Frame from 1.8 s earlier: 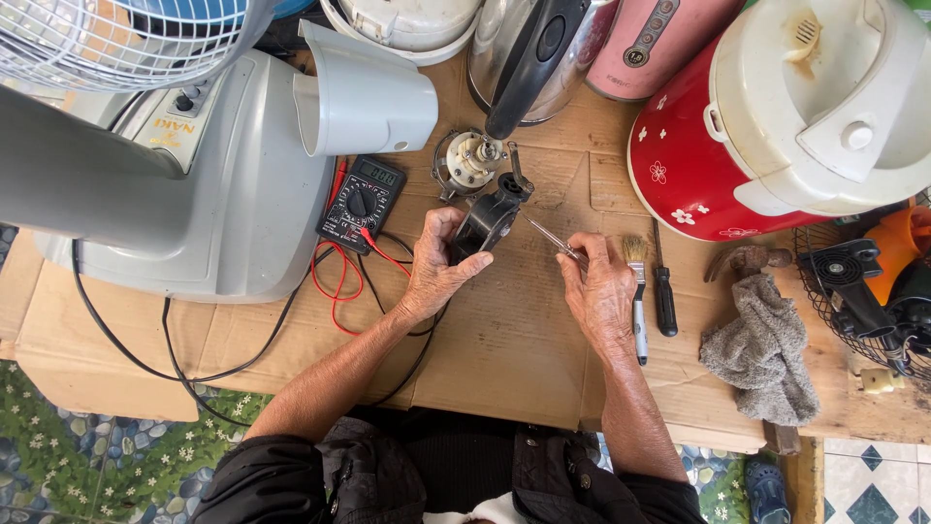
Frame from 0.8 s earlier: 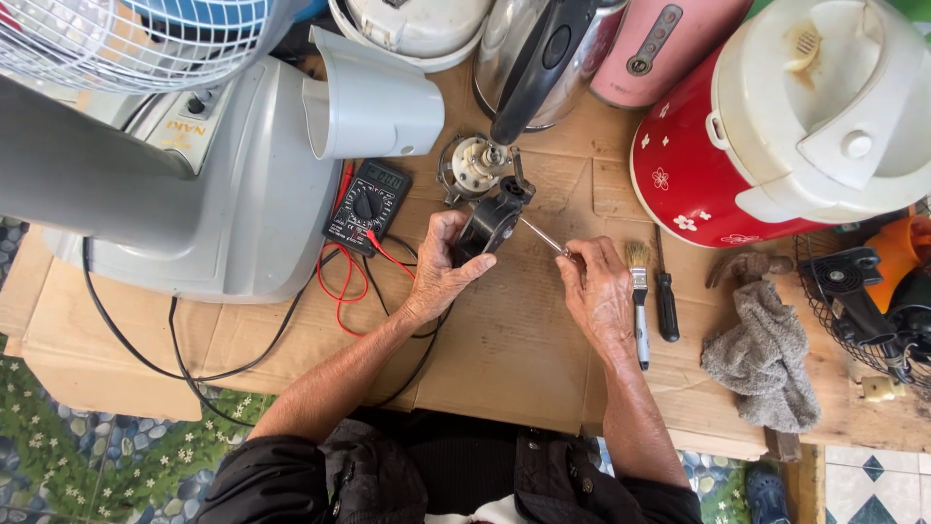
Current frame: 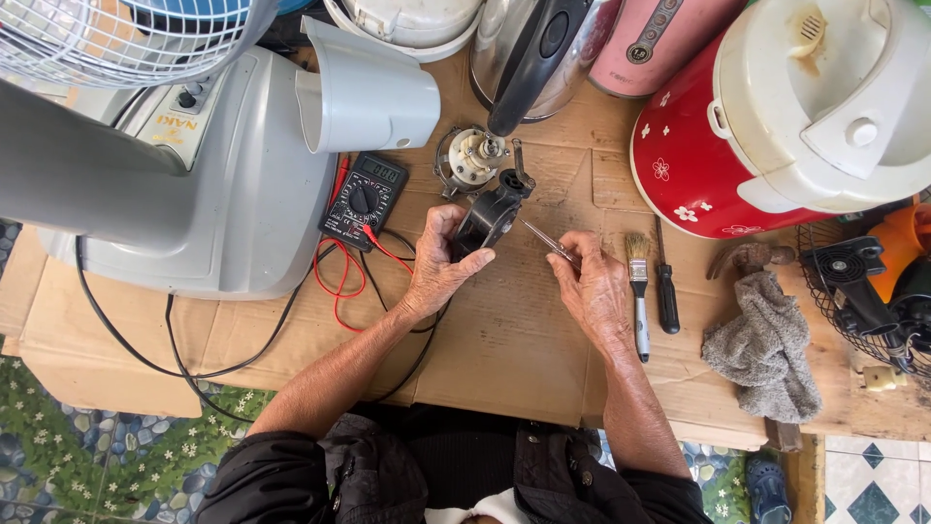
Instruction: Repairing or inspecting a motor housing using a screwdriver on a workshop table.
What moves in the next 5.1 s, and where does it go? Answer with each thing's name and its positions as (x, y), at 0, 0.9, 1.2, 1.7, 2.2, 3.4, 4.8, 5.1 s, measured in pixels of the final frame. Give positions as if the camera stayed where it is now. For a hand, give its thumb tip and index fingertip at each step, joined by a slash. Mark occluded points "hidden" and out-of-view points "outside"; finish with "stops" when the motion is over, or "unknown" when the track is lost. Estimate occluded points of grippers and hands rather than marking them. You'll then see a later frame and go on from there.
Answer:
left hand: (493, 252)/(467, 218) (493, 250)/(468, 217) (491, 247)/(466, 215) (491, 245)/(466, 213) (490, 245)/(466, 214) (476, 232)/(464, 206) (490, 246)/(468, 205) (491, 248)/(470, 206)
right hand: (554, 255)/(563, 240) (558, 247)/(565, 238) (556, 246)/(564, 235) (565, 244)/(565, 241) (563, 248)/(568, 241) (563, 248)/(573, 241) (572, 244)/(568, 242) (564, 248)/(576, 238)

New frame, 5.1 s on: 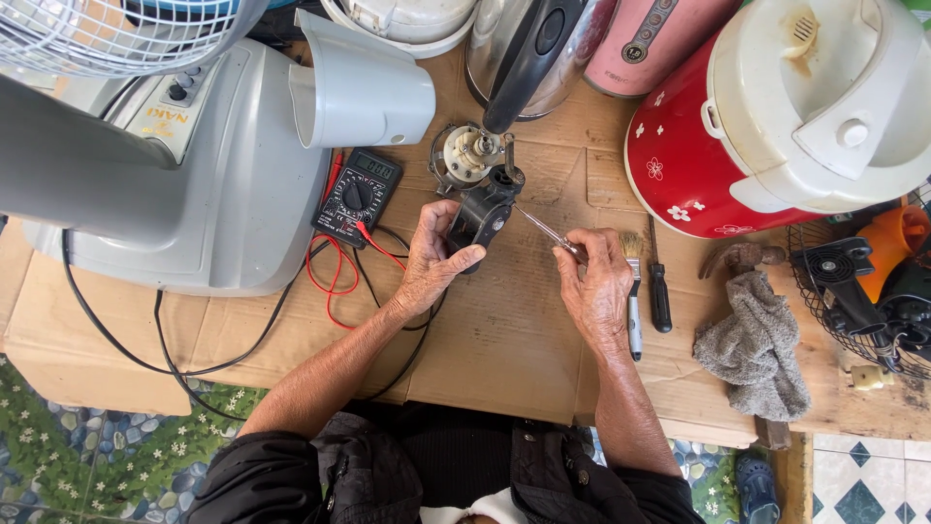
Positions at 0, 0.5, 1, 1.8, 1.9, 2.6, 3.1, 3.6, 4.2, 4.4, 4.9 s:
left hand: (485, 246)/(464, 205) (486, 251)/(466, 211) (467, 234)/(461, 208) (477, 245)/(458, 204) (484, 250)/(459, 202) (492, 258)/(467, 207) (493, 259)/(467, 208) (490, 257)/(464, 205) stops
right hand: (558, 247)/(570, 237) (565, 241)/(572, 232) (560, 253)/(550, 243) (557, 253)/(558, 242) (556, 254)/(558, 243) (557, 250)/(568, 239) (563, 250)/(569, 253) (571, 246)/(566, 239) stops

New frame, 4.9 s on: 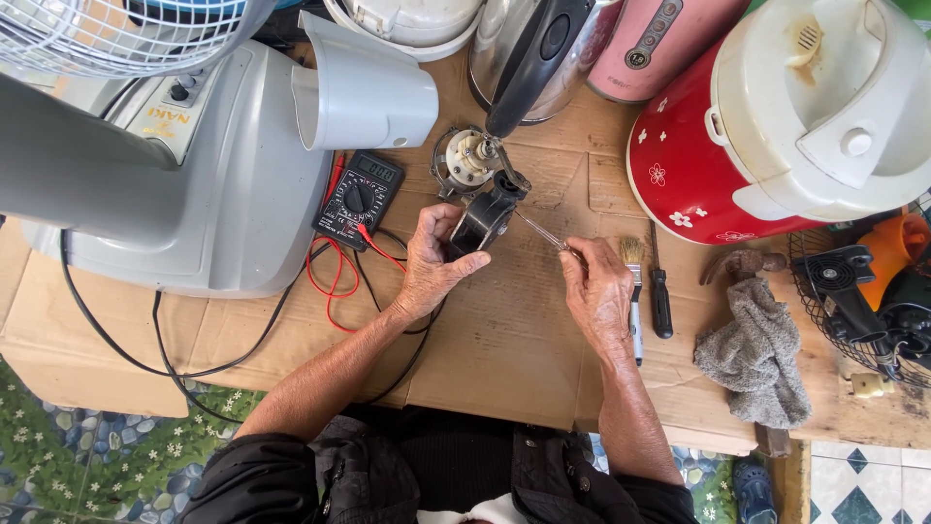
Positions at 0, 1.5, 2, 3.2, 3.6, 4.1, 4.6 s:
left hand: (490, 256)/(459, 211) (488, 256)/(469, 228) stops

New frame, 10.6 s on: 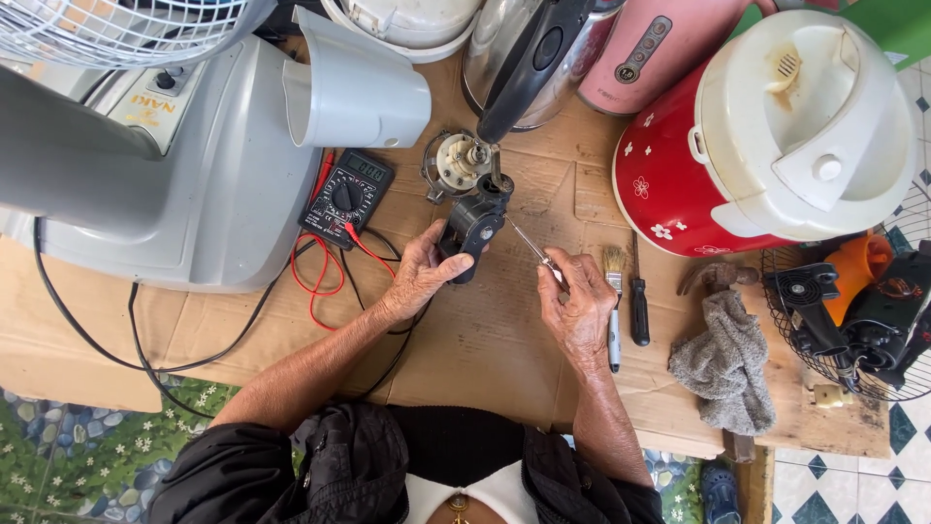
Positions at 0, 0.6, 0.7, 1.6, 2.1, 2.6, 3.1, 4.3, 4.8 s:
left hand: (478, 255)/(473, 233) (482, 272)/(469, 235) (483, 272)/(469, 234) (483, 273)/(469, 237) (483, 273)/(469, 237) (482, 272)/(469, 236) (483, 271)/(469, 237) (478, 266)/(468, 232) (484, 273)/(467, 232)

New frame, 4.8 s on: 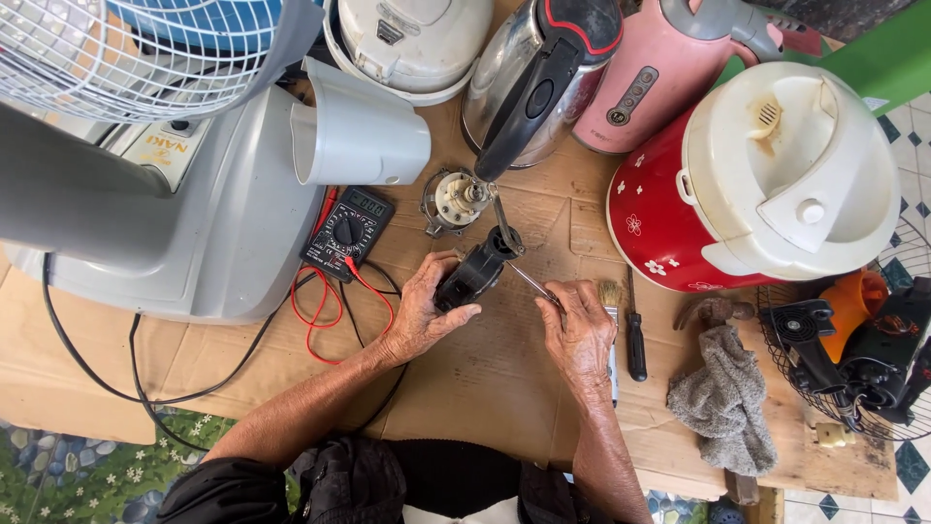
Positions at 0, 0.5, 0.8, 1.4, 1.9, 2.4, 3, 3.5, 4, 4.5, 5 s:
black plastic fan neck housing: (476, 269) (478, 271) (476, 271) (478, 276) (479, 283) (473, 286) (472, 288) (476, 285) stops

